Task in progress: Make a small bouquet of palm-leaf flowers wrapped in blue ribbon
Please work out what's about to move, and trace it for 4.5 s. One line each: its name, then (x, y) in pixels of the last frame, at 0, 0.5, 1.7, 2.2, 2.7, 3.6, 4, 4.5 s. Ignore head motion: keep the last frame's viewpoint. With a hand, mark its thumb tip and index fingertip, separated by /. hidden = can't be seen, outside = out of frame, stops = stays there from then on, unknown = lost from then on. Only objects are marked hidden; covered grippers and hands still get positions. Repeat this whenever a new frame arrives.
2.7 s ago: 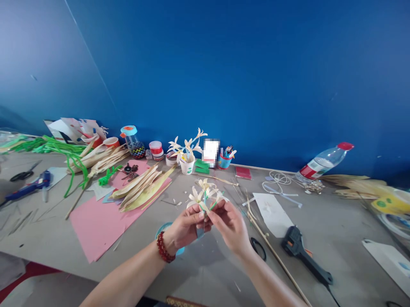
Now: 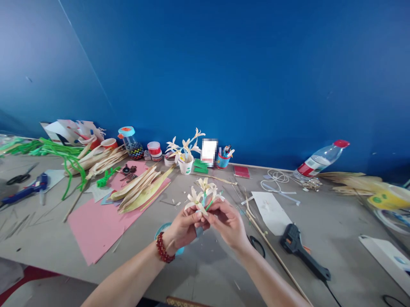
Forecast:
bunch of cream palm-leaf flowers: (204, 198) (204, 198) (208, 198) (206, 198) (209, 198) (215, 193) stops
light blue ribbon: (163, 231) (163, 231) (179, 248) (179, 249) (180, 249) (165, 233) (181, 250) (181, 247)
left hand: (203, 214)/(202, 218) (203, 213)/(202, 217) (205, 213)/(204, 212) (205, 215)/(204, 215) (207, 214)/(205, 215) (207, 209)/(205, 210) (206, 211)/(200, 210) (207, 209)/(201, 211)
right hand: (207, 213)/(208, 216) (207, 211)/(206, 217) (208, 211)/(208, 215) (207, 212)/(205, 216) (207, 212)/(208, 215) (211, 206)/(216, 213) (210, 208)/(211, 212) (210, 207)/(213, 211)

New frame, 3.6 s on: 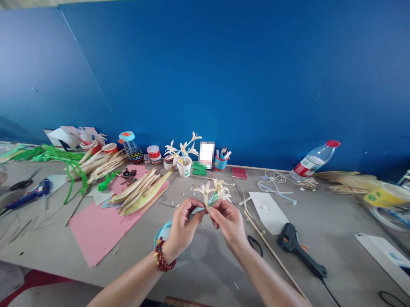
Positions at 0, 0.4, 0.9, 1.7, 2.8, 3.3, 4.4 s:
light blue ribbon: (164, 233) (179, 248) (179, 246) (160, 235) (176, 253) (176, 254) (186, 249)
left hand: (204, 209)/(202, 210) (203, 210)/(197, 210) (203, 209)/(198, 211) (198, 210)/(199, 213) (207, 210)/(203, 217) (208, 213)/(203, 218) (204, 207)/(201, 214)
right hand: (208, 206)/(213, 213) (207, 208)/(208, 211) (207, 206)/(210, 210) (207, 207)/(209, 211) (211, 209)/(213, 213) (213, 210)/(214, 212) (217, 213)/(207, 209)

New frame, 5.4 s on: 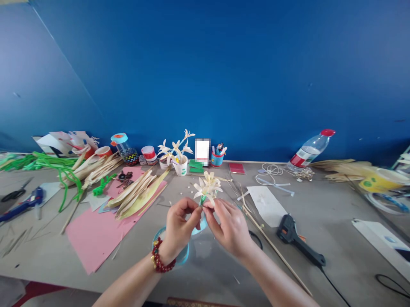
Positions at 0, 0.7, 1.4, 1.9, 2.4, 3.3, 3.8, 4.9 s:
bunch of cream palm-leaf flowers: (206, 188) (207, 189) (198, 186) (202, 191) (209, 197) (215, 199) stops
light blue ribbon: (183, 253) (186, 249) (186, 248) (193, 249) (193, 256) (190, 260) (188, 258) (187, 258)
black hot glue gun: (295, 238) (295, 238) (295, 238) (295, 238) (297, 236) (289, 239) (245, 244) (239, 243)
left hand: (200, 206)/(198, 214) (201, 205)/(197, 212) (197, 204)/(194, 209) (200, 211)/(197, 218) (207, 217)/(203, 223) (207, 217)/(206, 222) stops
right hand: (209, 210)/(205, 210) (211, 207)/(212, 215) (203, 228)/(199, 236) (301, 242)/(300, 232) (303, 245)/(300, 235) (277, 254)/(268, 254) (236, 249)/(237, 251) (235, 248)/(237, 252)

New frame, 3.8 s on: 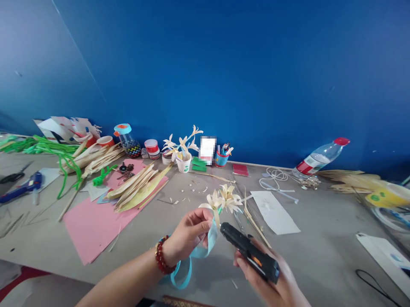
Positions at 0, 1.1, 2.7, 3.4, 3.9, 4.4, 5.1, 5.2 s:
bunch of cream palm-leaf flowers: (222, 202) (221, 201) (216, 194) (213, 193) (210, 192) (205, 190) (202, 193) (202, 193)
black hot glue gun: (251, 252) (246, 251) (306, 250) (312, 255) stops
left hand: (213, 222)/(211, 224) (213, 221)/(211, 224) (208, 213)/(203, 217) (206, 211)/(202, 217) (204, 208)/(201, 213) (204, 208)/(201, 214) (202, 212)/(198, 231) (202, 213)/(197, 235)
right hand: (240, 256)/(240, 258) (240, 255)/(241, 258) (310, 256)/(317, 252) (215, 218)/(215, 217) (214, 211)/(214, 218) (211, 208)/(211, 215) (208, 211)/(209, 216) (207, 212)/(209, 215)

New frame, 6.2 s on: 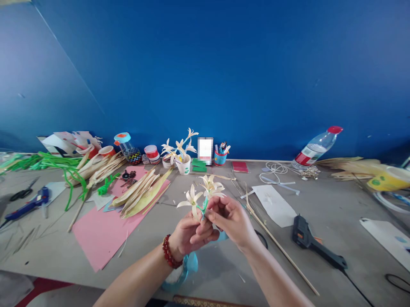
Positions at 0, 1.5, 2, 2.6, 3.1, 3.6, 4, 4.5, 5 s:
bunch of cream palm-leaf flowers: (203, 195) (203, 190) (204, 187) (206, 185) (204, 185) (205, 186) (204, 188) (207, 193) (209, 199)
light blue ribbon: (188, 265) (185, 267) (186, 267) (184, 271) (184, 268) (185, 265) (185, 265) (179, 281) (178, 281)
left hand: (203, 215)/(197, 232) (204, 207)/(202, 212) (203, 206)/(203, 210) (201, 204)/(200, 210) (201, 204)/(198, 207) (201, 204)/(197, 209) (202, 206)/(198, 214) (206, 217)/(204, 226) (202, 214)/(200, 225)
right hand: (205, 209)/(210, 211) (212, 208)/(209, 212) (214, 210)/(207, 208) (212, 209)/(206, 207) (210, 207)/(208, 209) (209, 207)/(208, 210) (213, 208)/(209, 204) (206, 206)/(216, 214) (212, 213)/(217, 218)

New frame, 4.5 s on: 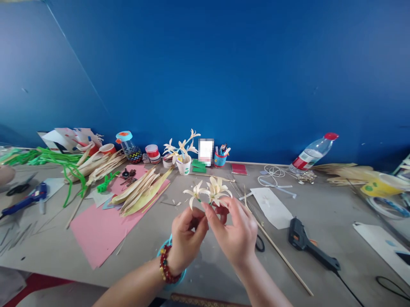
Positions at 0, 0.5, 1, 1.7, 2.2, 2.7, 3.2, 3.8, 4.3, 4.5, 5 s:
bunch of cream palm-leaf flowers: (208, 193) (210, 198) (209, 197) (207, 192) (210, 192) (212, 193) (213, 196) (214, 191) (216, 193) (218, 193) (227, 190)
light blue ribbon: (179, 277) (178, 277) (178, 276) (183, 269) (186, 265) (186, 264) (186, 262) (189, 259) (189, 260) (187, 260) (190, 256)
left hand: (206, 216)/(204, 225) (203, 213)/(200, 224) (201, 211)/(199, 221) (204, 209)/(201, 215) (206, 209)/(203, 214) (206, 209)/(204, 215) (205, 212)/(206, 215) (207, 209)/(206, 212) (210, 212)/(208, 212) (209, 210)/(207, 213) (196, 206)/(197, 201)
right hand: (207, 204)/(216, 212) (212, 212)/(217, 217) (211, 214)/(216, 218) (211, 218)/(212, 207) (215, 213)/(213, 213) (217, 215)/(211, 213) (216, 217)/(211, 212) (215, 212)/(212, 215) (216, 209)/(215, 217) (217, 210)/(215, 215) (227, 203)/(224, 206)

